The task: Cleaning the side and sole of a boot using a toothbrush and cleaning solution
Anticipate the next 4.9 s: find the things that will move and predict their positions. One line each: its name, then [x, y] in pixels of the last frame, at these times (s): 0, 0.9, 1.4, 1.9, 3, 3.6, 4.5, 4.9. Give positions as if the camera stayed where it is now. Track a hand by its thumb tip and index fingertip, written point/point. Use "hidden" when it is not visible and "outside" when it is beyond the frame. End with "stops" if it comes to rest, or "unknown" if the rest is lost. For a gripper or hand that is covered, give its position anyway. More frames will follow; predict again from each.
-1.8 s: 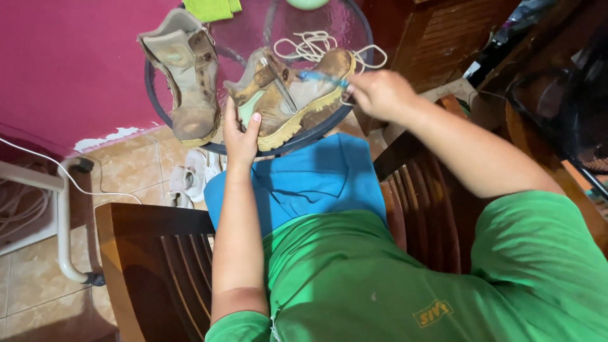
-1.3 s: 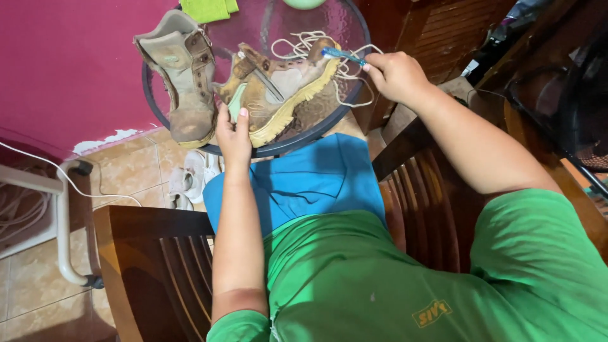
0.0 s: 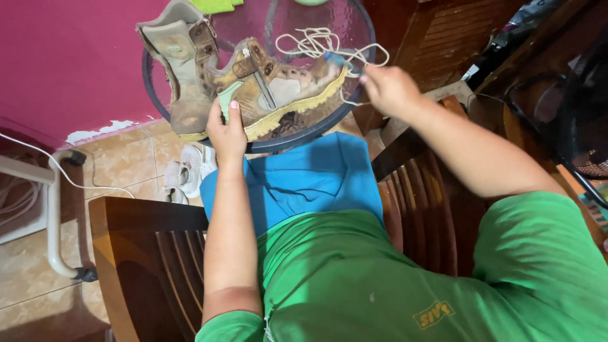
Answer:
brown boot with yellow sole: [274, 87] [273, 82] [268, 80] [265, 77] [267, 78] [268, 79] stops
blue toothbrush: [346, 66] [334, 79] [317, 88] [325, 64] [324, 81] [327, 81] [324, 87] [323, 84]
right hand: [362, 79]/[369, 84] [352, 91]/[355, 92] [335, 100]/[337, 97] [344, 82]/[348, 83] [342, 92]/[349, 92] [348, 91]/[353, 89] [340, 104]/[346, 106] [342, 98]/[349, 98]

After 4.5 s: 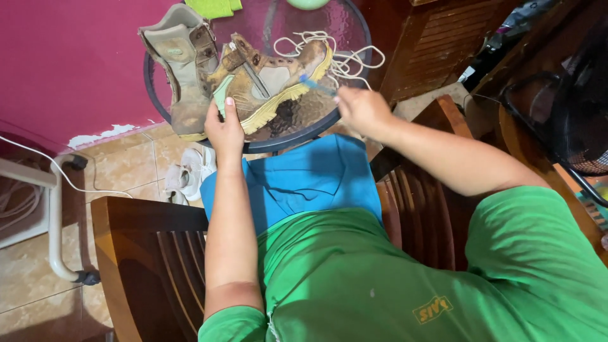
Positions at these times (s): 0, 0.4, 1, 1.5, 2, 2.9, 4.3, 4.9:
brown boot with yellow sole: [266, 81] [269, 84] [268, 81] [283, 90] [278, 73] [284, 69] [279, 48] [278, 57]
blue toothbrush: [321, 87] [320, 84] [329, 71] [360, 43] [353, 63] [341, 92] hidden [327, 20]
left hand: [231, 95]/[220, 90] [231, 97]/[221, 91] [232, 97]/[222, 90] [257, 110]/[232, 88] [241, 77]/[219, 62] [244, 64]/[241, 49] [303, 113]/[272, 63] [305, 115]/[272, 69]
right hand: [338, 104]/[343, 106] [339, 97]/[346, 97] [346, 87]/[351, 87] [374, 59]/[376, 68] [370, 73]/[370, 80] [359, 95]/[357, 97] unknown

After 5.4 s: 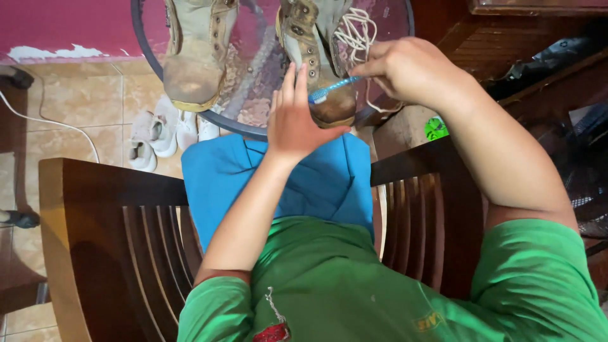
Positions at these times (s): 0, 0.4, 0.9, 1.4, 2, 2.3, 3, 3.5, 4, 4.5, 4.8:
brown boot with yellow sole: [316, 55] [317, 51] [335, 44] [333, 43] [331, 47] [341, 53] [369, 64] [370, 70] [368, 66] [353, 58] [354, 57]
blue toothbrush: [335, 86] [342, 73] [343, 86] [348, 97] [342, 108] [348, 88] [346, 87] [339, 99] [331, 100] [342, 84] [339, 86]
left hand: [349, 126]/[304, 65] [341, 123]/[289, 72] [328, 128]/[290, 65] [334, 125]/[288, 76] [330, 121]/[297, 84] [323, 129]/[295, 79] [332, 126]/[306, 67] [330, 130]/[312, 74] [330, 130]/[311, 75] [317, 120]/[295, 75] [314, 120]/[294, 77]
right hand: [387, 76]/[352, 73] [376, 75]/[356, 70] [367, 101]/[355, 89] [370, 106]/[362, 96] [360, 115]/[351, 104] [367, 105]/[359, 95] [367, 103]/[358, 92] [367, 109]/[360, 99] [360, 108]/[355, 97] [364, 104]/[355, 94] [356, 108]/[350, 99]

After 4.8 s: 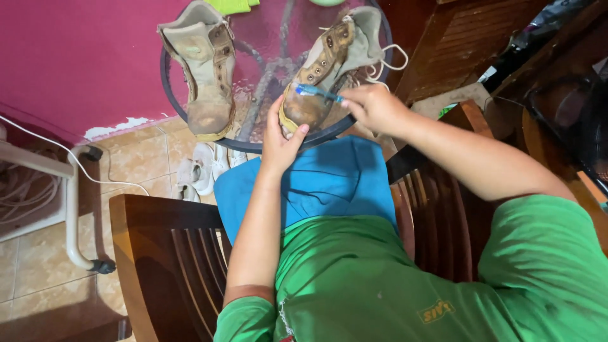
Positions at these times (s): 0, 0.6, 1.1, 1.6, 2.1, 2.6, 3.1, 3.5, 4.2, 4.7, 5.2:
brown boot with yellow sole: [328, 66] [321, 67] [320, 68] [317, 70] [317, 68] [316, 64] [317, 67] [315, 68] [321, 68] [329, 69] [329, 68]
blue toothbrush: [322, 93] [324, 97] [313, 113] [321, 102] [317, 114] [325, 97] [319, 113] [328, 101] [323, 91] [312, 119] [321, 90]
right hand: [341, 108]/[334, 102] [343, 110]/[334, 103] [336, 122]/[328, 114] [340, 116]/[333, 110] [337, 119]/[330, 113] [344, 113]/[339, 109] [339, 120]/[335, 115] [346, 114]/[347, 111] [343, 102]/[335, 97] [337, 115]/[331, 108] [343, 101]/[339, 94]

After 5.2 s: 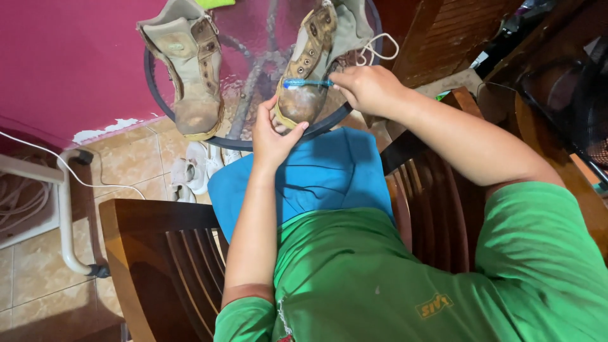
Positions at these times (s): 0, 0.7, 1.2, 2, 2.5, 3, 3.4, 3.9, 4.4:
brown boot with yellow sole: [317, 59] [321, 58] [317, 58] [307, 60] [305, 60] stops
blue toothbrush: [310, 83] [312, 83] [306, 105] [316, 86] [312, 95] [310, 103] [316, 92] [317, 100] [319, 97]
right hand: [333, 93]/[328, 86] [338, 96]/[341, 90] [333, 105]/[328, 96] [336, 97]/[334, 95] [337, 102]/[332, 97] [335, 107]/[325, 100] [337, 101]/[333, 96] [337, 105]/[338, 101] [340, 104]/[345, 102]

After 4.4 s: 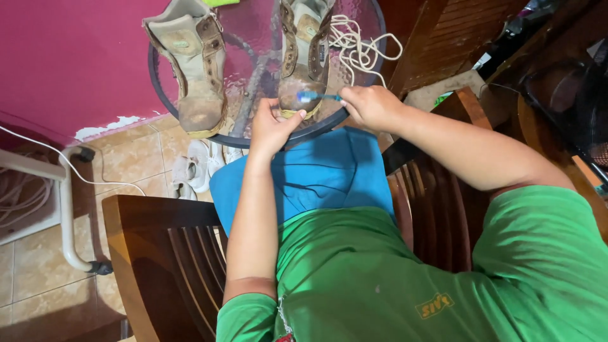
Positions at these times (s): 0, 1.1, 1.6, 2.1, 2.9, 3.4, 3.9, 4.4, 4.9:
blue toothbrush: [321, 96] [308, 88] [316, 80] [308, 90] [307, 71] [312, 69] [316, 73] [318, 78] [309, 80]
left hand: [303, 116]/[279, 104] [307, 117]/[283, 104] [310, 117]/[286, 104] [310, 115]/[286, 103] [314, 112]/[288, 94] stops
right hand: [342, 103]/[347, 101] [346, 102]/[335, 89] [347, 110]/[336, 83] [336, 111]/[337, 107] [321, 86]/[326, 84] [322, 84]/[328, 83] [333, 93]/[340, 92] [338, 102]/[338, 98] [335, 102]/[329, 95]

